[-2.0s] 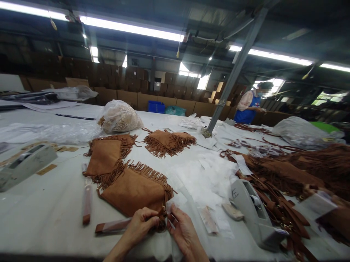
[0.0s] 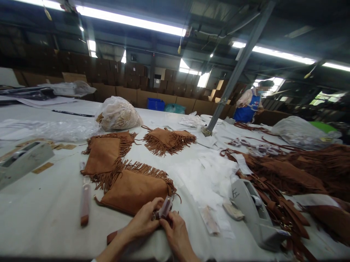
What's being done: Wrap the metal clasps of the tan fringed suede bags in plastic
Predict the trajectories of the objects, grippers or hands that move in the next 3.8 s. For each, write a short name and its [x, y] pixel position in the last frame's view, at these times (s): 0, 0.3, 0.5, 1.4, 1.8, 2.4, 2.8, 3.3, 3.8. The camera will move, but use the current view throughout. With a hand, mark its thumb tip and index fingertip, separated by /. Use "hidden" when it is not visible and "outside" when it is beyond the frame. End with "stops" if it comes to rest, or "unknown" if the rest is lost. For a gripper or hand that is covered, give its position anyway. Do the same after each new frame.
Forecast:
tan fringed suede bag: [136, 189] [136, 191] [135, 191] [137, 190] [136, 191] [136, 192] [136, 192] [144, 187] [135, 194]
small translucent plastic wrap: [166, 207] [166, 209] [175, 219] [173, 219] [175, 212] [173, 215] [173, 217] [180, 219] [175, 223]
left hand: [162, 221]/[166, 207] [163, 213]/[166, 216] [166, 216]/[171, 220] [162, 216]/[163, 220] [168, 216]/[166, 222] [166, 218]/[167, 218] [165, 222]/[169, 225] unknown
right hand: [163, 218]/[161, 217] [164, 225]/[164, 214] [168, 220]/[169, 210] [173, 214]/[174, 212] [171, 220]/[171, 210] [172, 218]/[168, 216] [168, 213]/[166, 214] [174, 221]/[177, 219] [173, 217]/[172, 220]

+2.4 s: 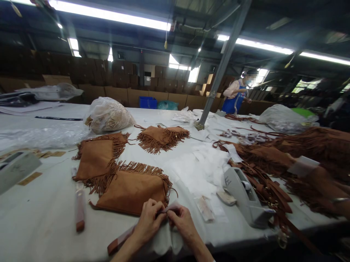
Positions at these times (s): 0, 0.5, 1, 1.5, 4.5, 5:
tan fringed suede bag: [131, 191] [131, 191] [139, 185] [131, 193] [133, 193] [134, 191]
small translucent plastic wrap: [170, 208] [170, 210] [176, 211] [171, 216] [167, 213] [165, 212]
right hand: [168, 211]/[164, 210] [165, 206]/[163, 208] [170, 214]/[174, 211] [170, 210]/[169, 213] [309, 224]/[295, 208] [262, 204]/[265, 214]

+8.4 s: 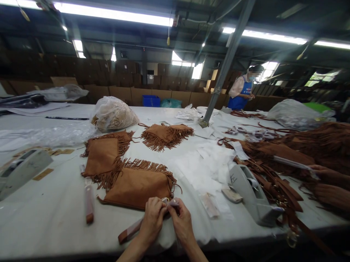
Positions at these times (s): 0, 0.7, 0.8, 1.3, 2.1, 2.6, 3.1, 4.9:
tan fringed suede bag: [137, 186] [140, 188] [140, 189] [143, 183] [132, 166] [107, 145] outside outside
tan fringed suede bag: hidden hidden hidden hidden [164, 143] [164, 143] [164, 143] [155, 188]
small translucent plastic wrap: [173, 204] [176, 202] [176, 202] [175, 214] hidden hidden hidden hidden
left hand: [166, 207]/[167, 212] [167, 218]/[174, 211] [169, 226]/[176, 221] [126, 194]/[124, 196] [125, 160]/[121, 167] [121, 147]/[118, 145] [161, 163]/[159, 162] unknown
right hand: [169, 205]/[170, 206] [171, 203]/[172, 204] [172, 200]/[172, 203] [183, 202]/[179, 198] [184, 206]/[179, 202] unknown

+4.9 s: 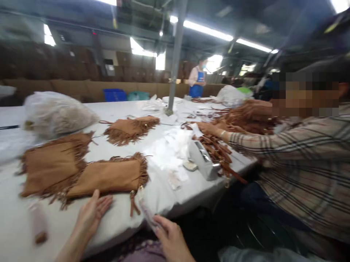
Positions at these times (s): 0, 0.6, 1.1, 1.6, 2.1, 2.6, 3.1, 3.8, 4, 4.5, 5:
tan fringed suede bag: [109, 177] [105, 176] [103, 177] [101, 179] [99, 179] [96, 184] [83, 196] [80, 201] [80, 203] [79, 203] [77, 205]
right hand: [154, 226]/[150, 219] [137, 256]/[139, 228] unknown

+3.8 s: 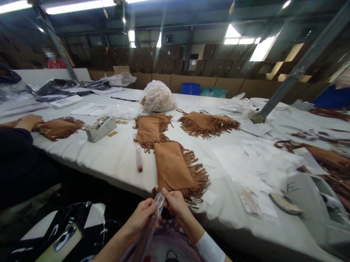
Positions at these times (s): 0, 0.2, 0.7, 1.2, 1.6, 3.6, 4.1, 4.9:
left hand: [160, 200]/[159, 206] [155, 199]/[152, 207] [153, 202]/[152, 211] [157, 214]/[162, 211] [158, 205]/[159, 212] [164, 205]/[163, 210] [162, 207]/[164, 210] [160, 215]/[158, 201]
right hand: [162, 186]/[165, 202] [169, 184]/[166, 200] [155, 200]/[159, 213] [155, 196]/[157, 210] [156, 192]/[159, 209] [304, 256]/[301, 261] [161, 204]/[163, 213] [161, 203]/[164, 214]

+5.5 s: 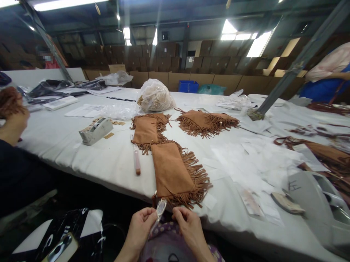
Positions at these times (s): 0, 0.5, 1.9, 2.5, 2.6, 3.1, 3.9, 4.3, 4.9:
tan fringed suede bag: [174, 170] [175, 171] [168, 171] [168, 171] [168, 170] [167, 168] stops
left hand: [160, 209]/[159, 216] [162, 212]/[158, 213] [176, 203]/[177, 202] [179, 197]/[176, 195] [180, 201]/[175, 196] [188, 189]/[187, 193] [196, 188]/[197, 187] stops
right hand: [172, 207]/[170, 214] [161, 205]/[164, 209] [213, 187]/[208, 178] [209, 181]/[207, 182] [212, 177]/[209, 179] [240, 167]/[237, 167] [218, 176]/[213, 168] [274, 187]/[270, 188] [285, 200]/[282, 206]

